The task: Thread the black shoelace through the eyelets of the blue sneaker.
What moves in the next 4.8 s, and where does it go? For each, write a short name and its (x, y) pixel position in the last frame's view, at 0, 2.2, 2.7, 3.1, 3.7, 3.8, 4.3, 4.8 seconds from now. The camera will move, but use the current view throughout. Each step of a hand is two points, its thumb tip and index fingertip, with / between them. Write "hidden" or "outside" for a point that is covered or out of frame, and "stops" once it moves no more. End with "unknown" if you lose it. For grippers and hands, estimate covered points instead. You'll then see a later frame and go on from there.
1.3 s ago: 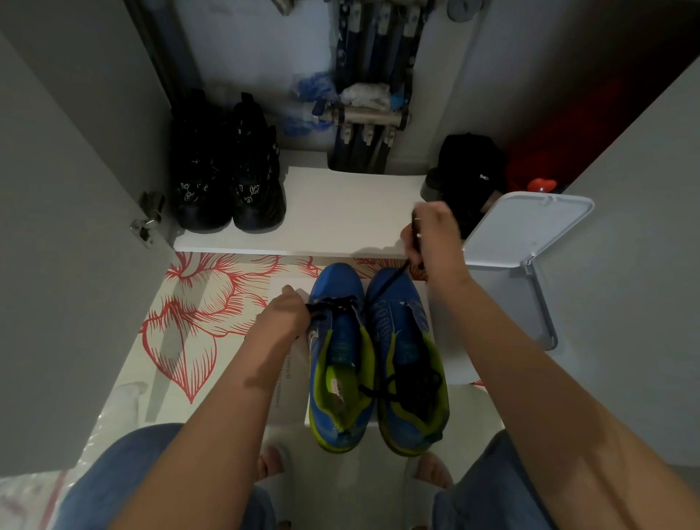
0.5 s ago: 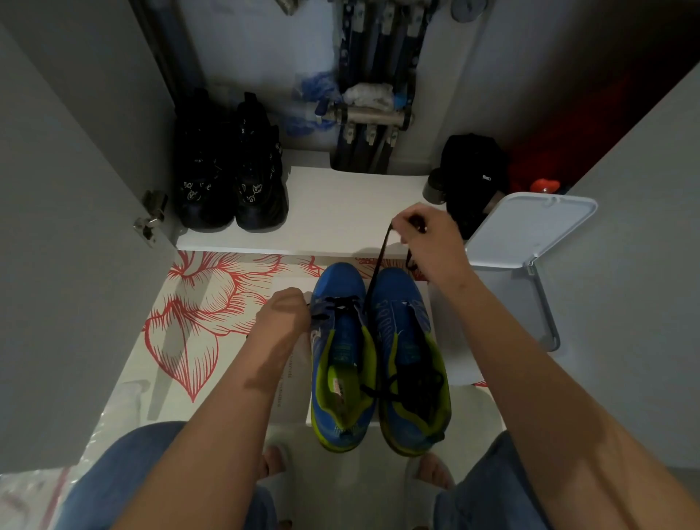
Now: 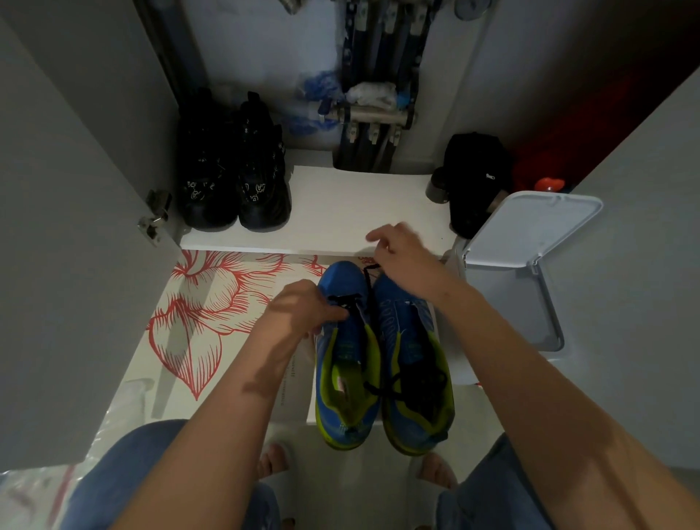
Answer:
black shoelace: (355, 299) (313, 306) (315, 291) (307, 304) (292, 287) (294, 289) (328, 286) (301, 290)
left hand: (341, 310)/(323, 313) (273, 260)/(277, 253) (329, 310)/(326, 316) (261, 246)/(279, 241) (228, 209)/(247, 196) (250, 213)/(269, 206) (262, 278)/(250, 264) (284, 192)/(311, 199)
right hand: (375, 250)/(368, 236) (320, 304)/(318, 299) (311, 237)/(305, 238) (342, 322)/(334, 311) (311, 304)/(315, 309) (308, 313)/(316, 308) (314, 211)/(315, 229) (307, 301)/(306, 322)

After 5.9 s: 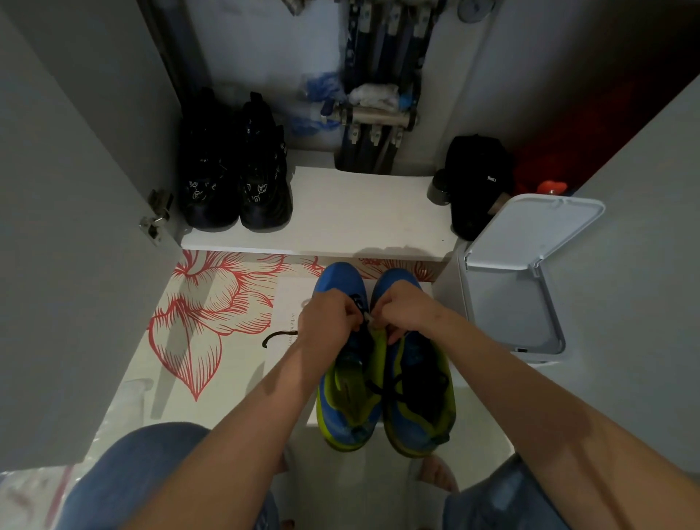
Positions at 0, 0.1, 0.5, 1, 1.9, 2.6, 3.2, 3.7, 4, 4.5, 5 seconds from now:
blue sneaker with lime lining: (349, 358) (349, 358) (351, 359) (352, 359) (346, 357) (349, 353) (350, 358) (343, 379) (345, 384) (346, 383) (341, 387)
black shoelace: (352, 306) (352, 306) (355, 306) (358, 309) (344, 309) (349, 306) (339, 311) (331, 326) (330, 334) (328, 342) (333, 330)
left hand: (354, 314)/(359, 321) (354, 312)/(358, 319) (355, 309)/(360, 316) (358, 314)/(351, 296) (307, 325)/(306, 315) (324, 308)/(310, 306) (325, 332)/(320, 329) (316, 346)/(322, 355) (313, 348)/(319, 361) (310, 349)/(320, 357) (295, 318)/(296, 329)
right hand: (376, 326)/(375, 324) (375, 326)/(375, 323) (370, 315)/(371, 327) (374, 317)/(372, 328) (373, 270)/(375, 281) (377, 244)/(383, 256) (345, 314)/(351, 338) (341, 339)/(332, 334) (332, 352)/(336, 341) (338, 344)/(330, 337) (378, 305)/(361, 304)

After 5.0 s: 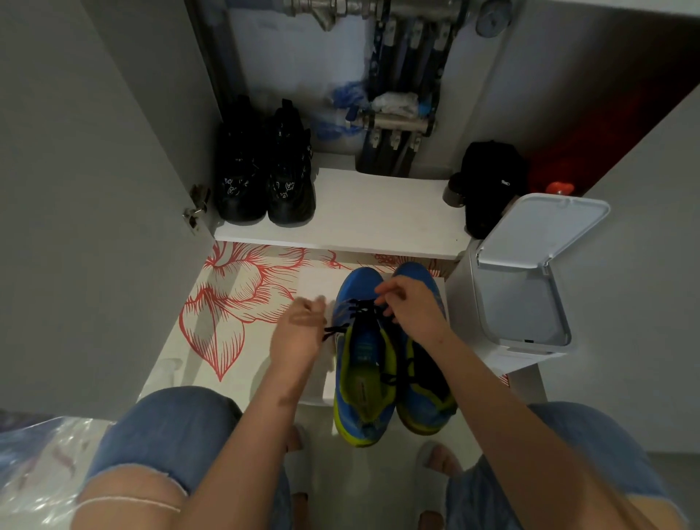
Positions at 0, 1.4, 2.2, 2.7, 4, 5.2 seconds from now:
left hand: (319, 300)/(319, 310) (307, 257)/(342, 271) (353, 274)/(363, 287) (346, 269)/(355, 272) (373, 321)/(375, 317) (318, 305)/(324, 278)
right hand: (394, 292)/(378, 291) (340, 270)/(332, 289) (374, 256)/(359, 260) (365, 300)/(378, 310) (395, 333)/(391, 331) (408, 297)/(400, 308)

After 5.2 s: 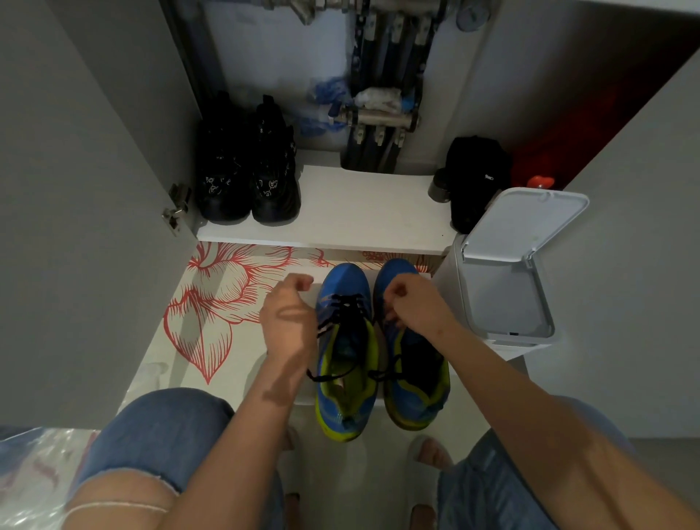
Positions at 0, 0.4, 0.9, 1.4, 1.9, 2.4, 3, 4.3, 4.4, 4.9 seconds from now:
black shoelace: (343, 313) (349, 308) (375, 313) (350, 308) (350, 306) (336, 310) (350, 304) (340, 309) stops
left hand: (303, 305)/(309, 277) (315, 331)/(314, 324) (306, 327)/(311, 325) (340, 335)/(320, 322) (334, 330)/(322, 323) (326, 329)/(325, 335) (335, 320)/(343, 315) (326, 341)/(325, 342) (325, 342)/(324, 343) (322, 330)/(323, 339)
right hand: (394, 294)/(386, 305) (386, 267)/(387, 285) (470, 226)/(464, 222) (380, 326)/(376, 315) (379, 285)/(371, 263) (350, 310)/(320, 292) (337, 334)/(329, 308) (338, 324)/(340, 329) (336, 328)/(339, 334) (332, 325)/(335, 331)

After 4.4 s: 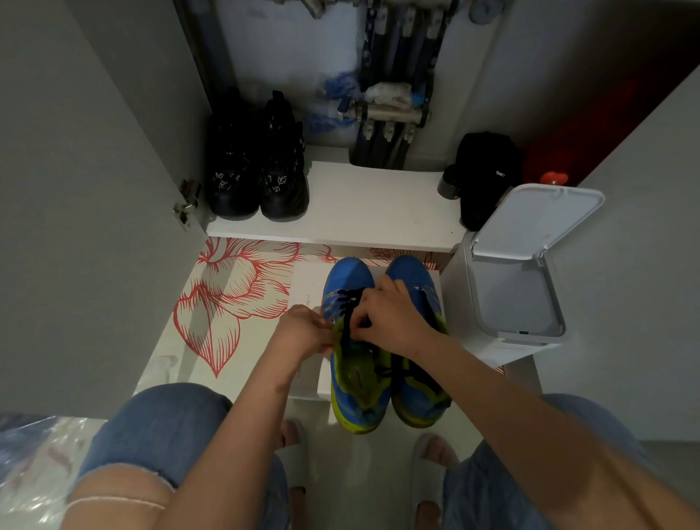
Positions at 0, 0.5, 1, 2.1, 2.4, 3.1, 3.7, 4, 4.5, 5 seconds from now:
black shoelace: (347, 305) (345, 307) (342, 313) (326, 333) (323, 346) (329, 300) (346, 320) (360, 301) (359, 302) (365, 303)
left hand: (333, 338)/(331, 338) (330, 326)/(330, 335) (302, 270)/(300, 281) (305, 339)/(299, 338) (302, 357)/(293, 347) (331, 252)/(352, 260) (361, 295)/(362, 289) (365, 316)/(369, 313) (371, 317)/(376, 312) (375, 321)/(365, 304)
right hand: (344, 323)/(346, 330) (339, 321)/(342, 327) (366, 310)/(387, 323) (323, 307)/(321, 311) (320, 328)/(326, 318) (328, 323)/(328, 347) (367, 326)/(402, 331) (398, 324)/(401, 338) (390, 325)/(395, 325) (389, 323)/(387, 325)

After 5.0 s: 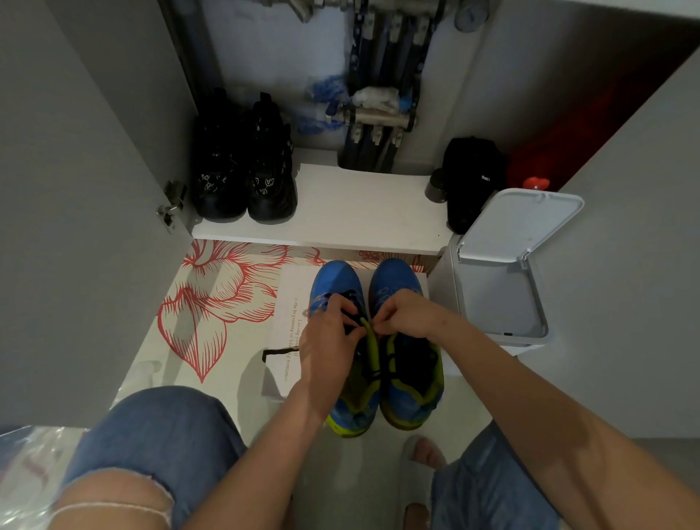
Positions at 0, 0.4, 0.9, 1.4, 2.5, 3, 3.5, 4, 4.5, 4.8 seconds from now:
blue sneaker with lime lining: (350, 351) (346, 348) (347, 348) (346, 347) (326, 358) (334, 360) (333, 357) stops
black shoelace: (352, 306) (346, 309) (346, 310) (344, 310) (351, 329) (360, 308) (345, 311) (347, 306) stops
black shoelace: (405, 364) (405, 364) (405, 364) (405, 364) (405, 364) (405, 364) (447, 332) (442, 335) (461, 199) (456, 190)
left hand: (362, 323)/(353, 307) (299, 322)/(307, 312) (326, 333)/(316, 329) (307, 329)/(306, 330) (332, 285)/(329, 284) (349, 292)/(347, 286) (357, 296)/(350, 300) (387, 369)/(381, 370) (372, 235)/(376, 232) (348, 226)/(350, 219)
right hand: (376, 326)/(374, 327) (397, 258)/(388, 268) (373, 324)/(377, 318) (380, 321)/(381, 324) (407, 286)/(401, 286) (405, 337)/(398, 328) (398, 341)/(397, 334) (391, 346)/(379, 328) (428, 250)/(422, 251) (465, 223)/(451, 212)

